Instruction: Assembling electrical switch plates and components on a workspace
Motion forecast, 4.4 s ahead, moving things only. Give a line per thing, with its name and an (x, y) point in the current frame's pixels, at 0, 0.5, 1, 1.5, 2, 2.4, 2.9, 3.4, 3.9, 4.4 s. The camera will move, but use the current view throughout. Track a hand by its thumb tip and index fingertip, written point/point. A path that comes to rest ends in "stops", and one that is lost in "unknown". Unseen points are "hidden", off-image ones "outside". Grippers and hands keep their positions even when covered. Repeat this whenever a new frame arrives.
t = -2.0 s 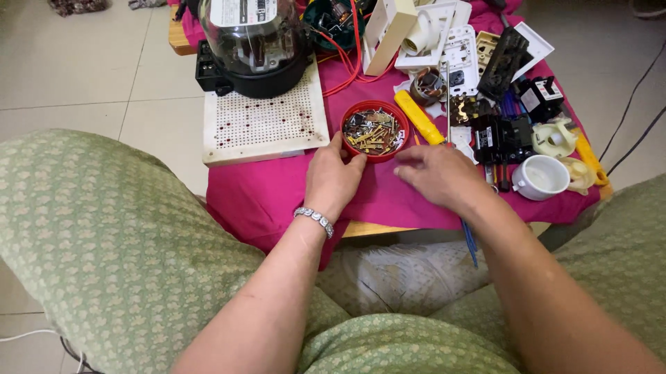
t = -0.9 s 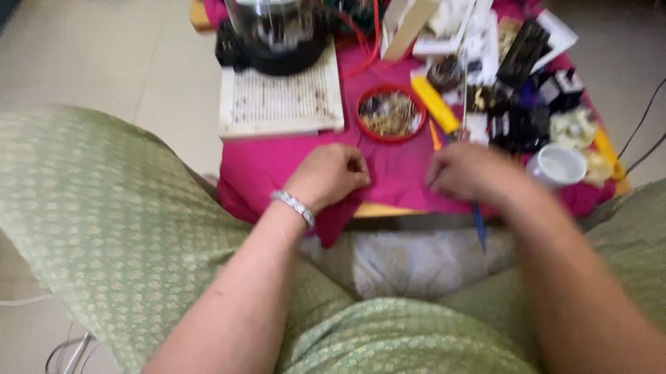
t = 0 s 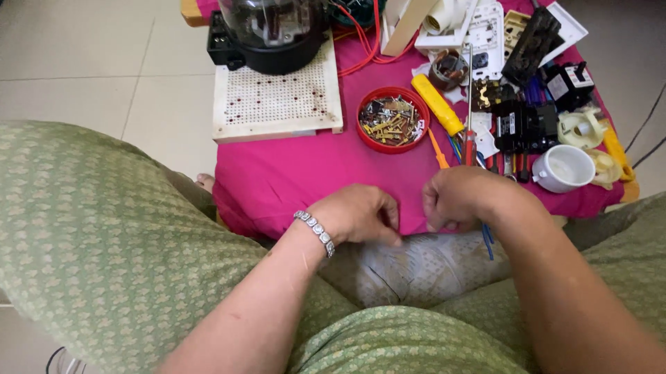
pink cloth: (395, 175) (393, 166) (409, 194) stops
long red-handled screwdriver: (469, 111) (469, 111) (471, 106) (466, 100) (472, 95) (468, 102) stops
left hand: (395, 248)/(393, 231) (398, 220)/(404, 197) (417, 214)/(413, 215) (415, 177)/(417, 175) (419, 171)/(418, 176) (419, 171)/(411, 171) (421, 169)/(418, 170) (420, 170)/(418, 172) (416, 174)/(415, 175) (392, 155)/(390, 137)
right hand: (436, 231)/(439, 227) (418, 210)/(421, 208) (459, 145)/(479, 144) (461, 135)/(473, 135) (464, 133)/(477, 131) (500, 99)/(505, 98) (481, 103)/(496, 78) (486, 114)/(500, 79) (479, 109)/(504, 79) (481, 110)/(493, 83)

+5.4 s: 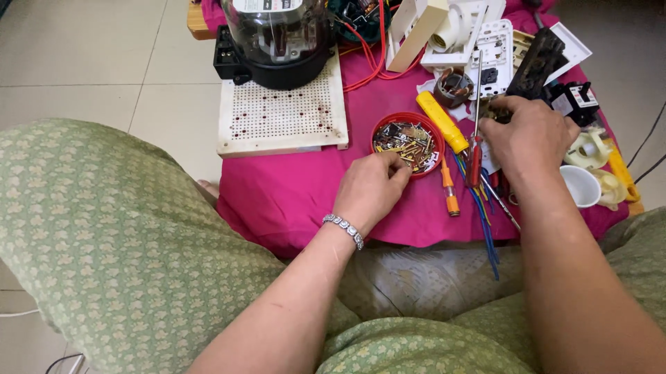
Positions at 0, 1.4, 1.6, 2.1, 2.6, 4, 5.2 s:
white lamp holder: (451, 29) (446, 43) (494, 12) (514, 93) (505, 86) (383, 113) (364, 103)
left hand: (404, 172)/(400, 176) (405, 132)/(410, 130) (405, 133)/(407, 132) (407, 136)/(412, 133) (407, 138)/(413, 136) (368, 111)/(372, 116) (354, 105)/(350, 109)
right hand: (486, 123)/(495, 107) (461, 32)/(460, 22) (506, 24)/(509, 14) (539, 99)/(535, 82) (529, 88)/(527, 73) (427, 112)/(420, 108) (420, 125)/(417, 113)

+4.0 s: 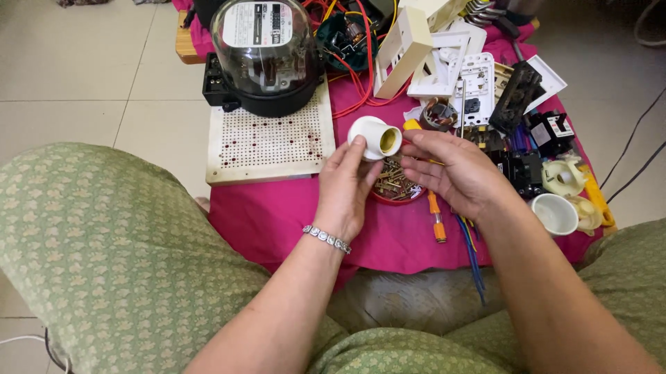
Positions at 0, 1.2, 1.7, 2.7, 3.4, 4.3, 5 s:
white lamp holder: (374, 138) (354, 128) (376, 114) (388, 99) stops
cream plastic mounting box: (403, 53) (403, 53) (403, 53) (433, 21) (411, 112) (369, 103) (373, 91)
white rectangular cover frame: (439, 64) (439, 64) (439, 64) (439, 64) (439, 64) (439, 50) (322, 107)
left hand: (359, 137)/(362, 139) (345, 130)/(341, 132) (370, 119)/(364, 123) (353, 113)/(357, 106) (387, 93)/(393, 103) (351, 103)/(356, 101) (351, 89)/(354, 96)
right hand: (415, 138)/(409, 132) (409, 150)/(406, 136) (436, 124)/(434, 116) (470, 21)/(472, 19) (447, 67)/(431, 87) (469, 66)/(462, 66) (416, 84)/(416, 86)

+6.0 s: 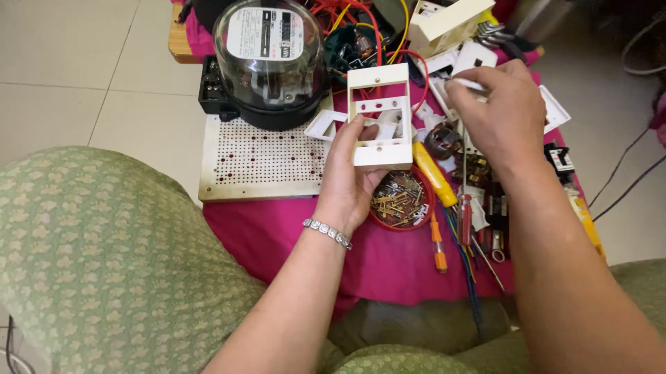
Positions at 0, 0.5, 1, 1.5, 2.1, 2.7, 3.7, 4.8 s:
cream plastic mounting box: (380, 116) (369, 132) (339, 157) (327, 166) (380, 189) (378, 170) (372, 149) (383, 157)
white switch plate with slot: (458, 89) (489, 131) (472, 161) (462, 162) (453, 157) (443, 161) (421, 162) (403, 168)
left hand: (356, 122)/(367, 117) (351, 131)/(347, 127) (332, 151)/(300, 144) (324, 159)/(286, 156) (370, 179)/(348, 170) (363, 170)/(342, 164) (376, 152)/(360, 140) (379, 157)/(363, 139)
right hand: (452, 86)/(462, 78) (521, 130)/(513, 133) (480, 181)/(484, 165) (450, 190)/(460, 175) (450, 181)/(458, 166) (449, 181)/(453, 171) (438, 183)/(436, 166) (419, 192)/(423, 160)

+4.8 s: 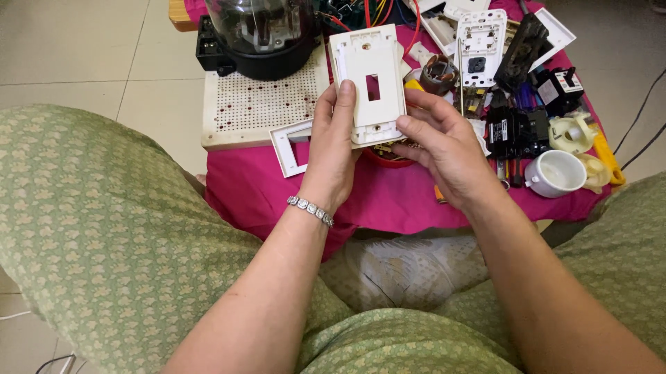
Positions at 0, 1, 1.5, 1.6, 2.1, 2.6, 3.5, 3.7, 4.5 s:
cream plastic mounting box: (359, 91) (357, 98) (355, 99) (355, 100) (355, 103) (355, 104) (352, 108) (351, 111) (329, 131)
white switch plate with slot: (369, 86) (361, 96) (359, 98) (359, 99) (358, 103) (359, 104) (358, 106) (357, 110) (333, 128)
left hand: (348, 82)/(343, 81) (356, 84)/(338, 82) (354, 84)/(339, 83) (355, 85)/(340, 84) (356, 89)/(339, 86) (362, 91)/(340, 85) (364, 96)/(339, 89) (363, 98)/(338, 93) (345, 113)/(318, 116)
right hand: (396, 119)/(402, 93) (383, 132)/(392, 94) (381, 134)/(390, 96) (381, 134)/(389, 96) (380, 137)/(388, 99) (378, 138)/(386, 99) (379, 140)/(384, 103) (379, 143)/(385, 108) (427, 153)/(418, 146)

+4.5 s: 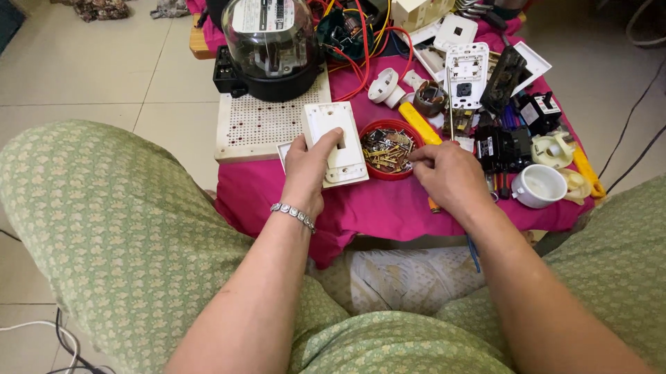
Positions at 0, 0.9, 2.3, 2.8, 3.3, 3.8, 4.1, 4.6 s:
cream plastic mounting box: (332, 145) (341, 145) (360, 138) (360, 135) (360, 129) stops
white switch plate with slot: (336, 143) (348, 144) (373, 140) stops
small metal screw: hidden hidden (395, 118) (388, 123) (386, 129) (387, 130) (389, 133) (386, 136)
left hand: (346, 130)/(322, 133) (363, 133)/(338, 132) (381, 147)/(350, 120) (381, 150)/(351, 119) (376, 151)/(350, 116) (371, 153)/(352, 116) stops
right hand: (420, 168)/(411, 161) (436, 167)/(423, 161) (410, 119)/(411, 111) (394, 129)/(398, 122) (392, 134)/(397, 132) (395, 129)/(392, 150) (398, 132)/(385, 155) (395, 132)/(391, 150)

